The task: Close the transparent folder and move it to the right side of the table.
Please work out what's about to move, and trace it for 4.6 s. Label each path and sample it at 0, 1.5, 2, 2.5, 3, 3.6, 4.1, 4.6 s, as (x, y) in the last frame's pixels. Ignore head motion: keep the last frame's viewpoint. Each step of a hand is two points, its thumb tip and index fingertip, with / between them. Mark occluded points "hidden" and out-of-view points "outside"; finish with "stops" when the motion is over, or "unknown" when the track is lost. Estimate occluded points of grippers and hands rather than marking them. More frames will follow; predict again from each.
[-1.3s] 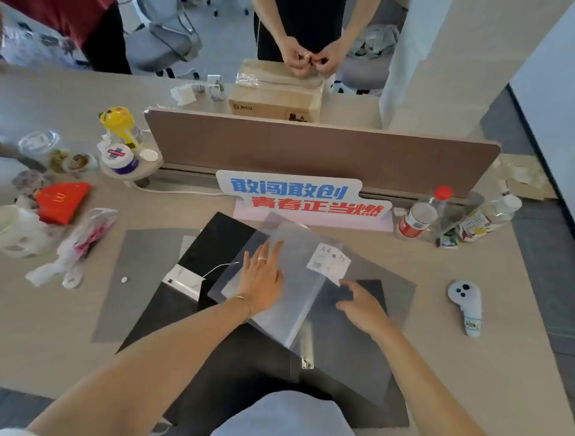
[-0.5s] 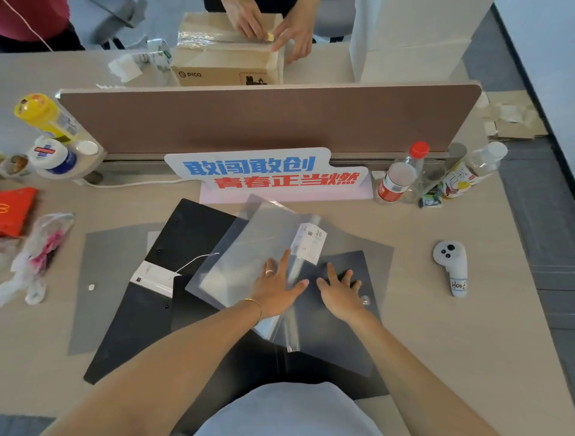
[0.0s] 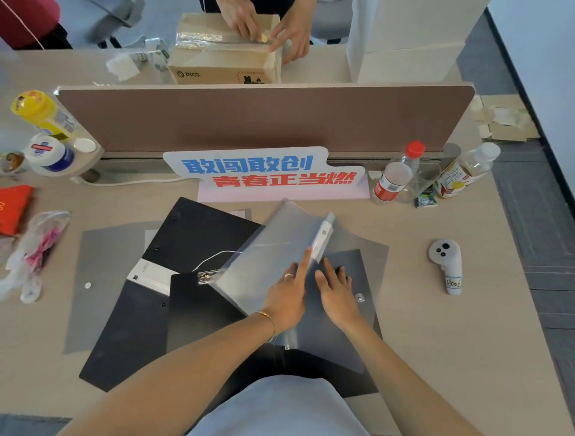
transparent plastic folder: (301, 274) (273, 266) (321, 281) (422, 329) (436, 361) (437, 362) (443, 358) (443, 358)
left hand: (302, 291)/(307, 247) (253, 284)/(235, 237) (284, 290)/(262, 238) (371, 314)/(368, 278) (402, 350)/(397, 330) (399, 350)/(387, 325) (394, 330)/(384, 304) (319, 301)/(309, 273)
right hand: (320, 271)/(327, 258) (325, 259)/(316, 257) (379, 278)/(387, 255) (483, 334)/(495, 309) (495, 367)/(502, 347) (483, 362)/(500, 346) (473, 355)/(490, 326) (395, 309)/(404, 277)

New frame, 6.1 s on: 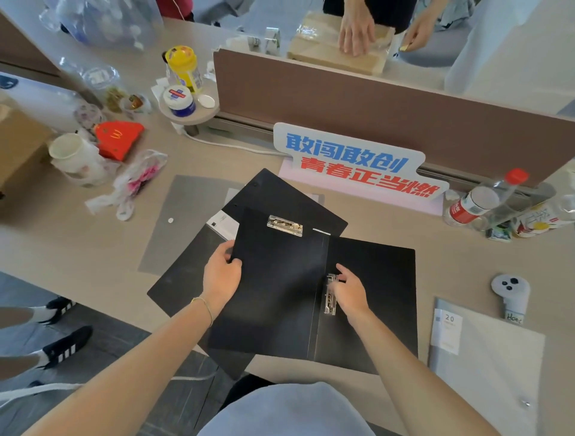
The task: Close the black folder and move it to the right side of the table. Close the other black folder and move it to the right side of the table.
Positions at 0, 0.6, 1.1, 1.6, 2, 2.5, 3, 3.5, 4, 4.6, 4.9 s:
black clip folder: (316, 297) (348, 299) (378, 298) (372, 301) (382, 302) (394, 304) (471, 378) (481, 396) (484, 398) (468, 323) (468, 323)
left hand: (236, 260)/(236, 242) (329, 245)/(328, 240) (366, 278)/(359, 267) (354, 279)/(342, 267) (364, 271)/(361, 261) (366, 274)/(366, 253) (425, 337)/(435, 333) (437, 363)/(440, 350) (442, 364)/(443, 357) (395, 313)/(402, 288) (330, 286)/(333, 260)
right hand: (332, 285)/(338, 263) (364, 263)/(365, 243) (433, 290)/(435, 266) (402, 312)/(410, 287) (403, 315)/(411, 291) (447, 316)/(451, 295) (549, 400)/(564, 379) (550, 418)/(561, 398) (542, 421)/(559, 401) (478, 344)/(486, 314) (407, 302)/(409, 270)

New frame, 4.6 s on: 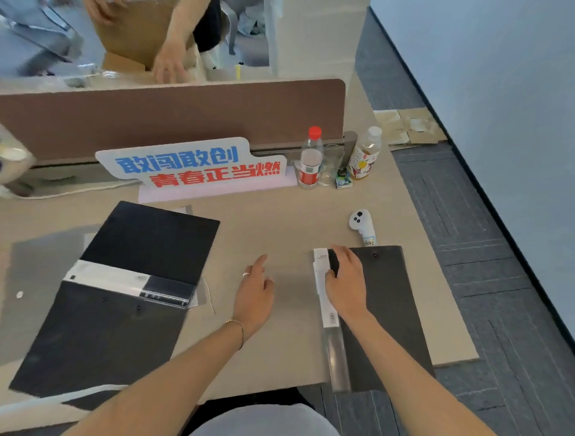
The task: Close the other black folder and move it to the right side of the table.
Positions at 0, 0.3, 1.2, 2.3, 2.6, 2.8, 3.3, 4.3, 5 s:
black clip folder: (130, 286) (130, 286) (130, 286) (124, 293) (121, 287) (117, 283) (95, 292) (20, 320) (183, 273)
left hand: (264, 280)/(266, 256) (196, 284)/(192, 259) (79, 356)/(66, 344) (89, 308)/(62, 323) (90, 274)/(73, 294) (97, 264)/(61, 282) (81, 281)/(68, 260) outside (157, 261)/(121, 227)
right hand: (333, 274)/(332, 247) (267, 267)/(260, 239) (143, 286)/(141, 263) (156, 257)/(166, 237) (144, 265)/(155, 244) (138, 266)/(153, 247) (134, 282)/(146, 263) (87, 280)/(96, 264) (232, 236)/(235, 214)

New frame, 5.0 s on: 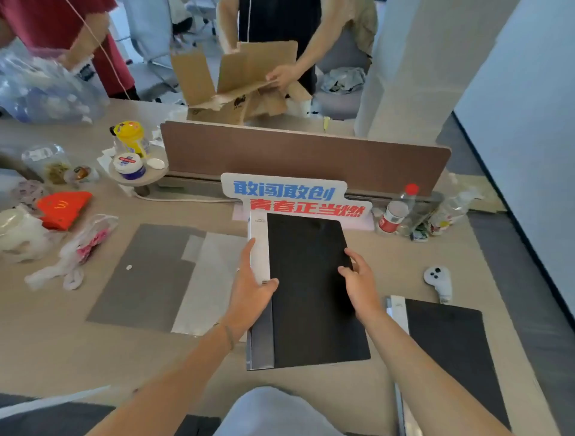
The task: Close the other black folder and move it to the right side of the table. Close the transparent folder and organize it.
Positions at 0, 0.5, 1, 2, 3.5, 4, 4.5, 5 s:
black clip folder: (304, 292) (399, 332) (449, 381) (438, 375) (435, 340) stops
transparent gray plastic folder: (184, 280) (184, 280) (184, 280) (184, 280) (184, 280) (184, 280) (125, 254) (138, 251)
left hand: (280, 277)/(258, 241) (371, 307)/(362, 267) (419, 358)/(412, 312) (417, 360)/(406, 322) (205, 305)/(194, 281) (148, 309)/(143, 296) (152, 282)/(118, 277) (163, 268)/(142, 272)
right hand: (340, 269)/(343, 249) (441, 317)/(451, 297) (501, 364)/(507, 349) (483, 361)/(494, 345) (272, 292)/(271, 268) (245, 295)/(243, 277) (244, 296)/(239, 283) (242, 291)/(240, 274)

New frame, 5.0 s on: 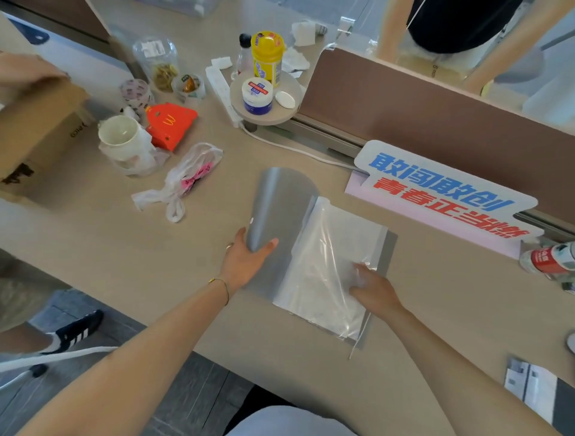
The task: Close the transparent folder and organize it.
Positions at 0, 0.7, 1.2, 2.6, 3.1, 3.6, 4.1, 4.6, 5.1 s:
transparent gray plastic folder: (307, 256) (331, 261) (348, 267) (368, 278) (367, 282) (409, 287) (552, 399) outside outside
left hand: (277, 240)/(245, 230) (281, 248)/(275, 241) (312, 247)/(319, 245) (357, 284)/(349, 256) (365, 269)/(356, 263) (420, 287)/(430, 280) (548, 373)/(559, 367) outside outside/(539, 433)
right hand: (352, 291)/(349, 265) (348, 299)/(344, 273) (412, 282)/(424, 262) (429, 311)/(422, 287) (425, 321)/(416, 294) (486, 328)/(485, 307) outside outside outside

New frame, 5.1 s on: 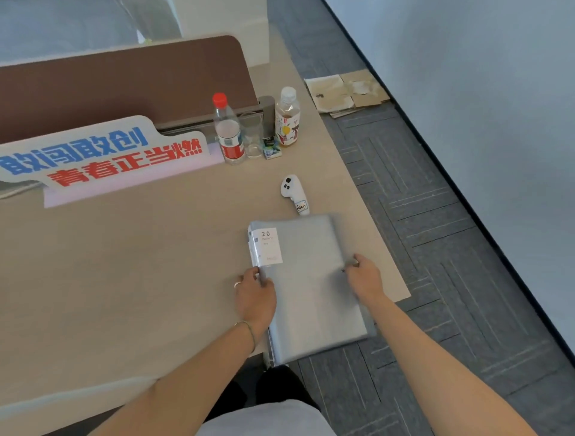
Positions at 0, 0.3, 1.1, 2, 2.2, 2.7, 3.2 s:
transparent plastic folder: hidden hidden hidden (226, 166) (203, 142) hidden hidden
black clip folder: hidden hidden hidden (242, 173) (216, 150) hidden hidden
black clip folder: hidden hidden hidden (243, 180) (212, 155) hidden hidden
transparent gray plastic folder: (308, 286) (309, 286) (300, 276) (242, 219) (218, 214) (185, 237) (190, 215)
left hand: (265, 280)/(262, 271) (277, 278)/(252, 270) (280, 268)/(268, 248) (197, 241)/(188, 212) (172, 230)/(165, 207) (139, 219)/(131, 221) (151, 196)/(145, 199)
right hand: (349, 270)/(355, 256) (346, 269)/(345, 260) (336, 265)/(330, 256) (291, 220)/(287, 203) (269, 214)/(264, 201) (223, 197)/(227, 180) (223, 186)/(226, 169)

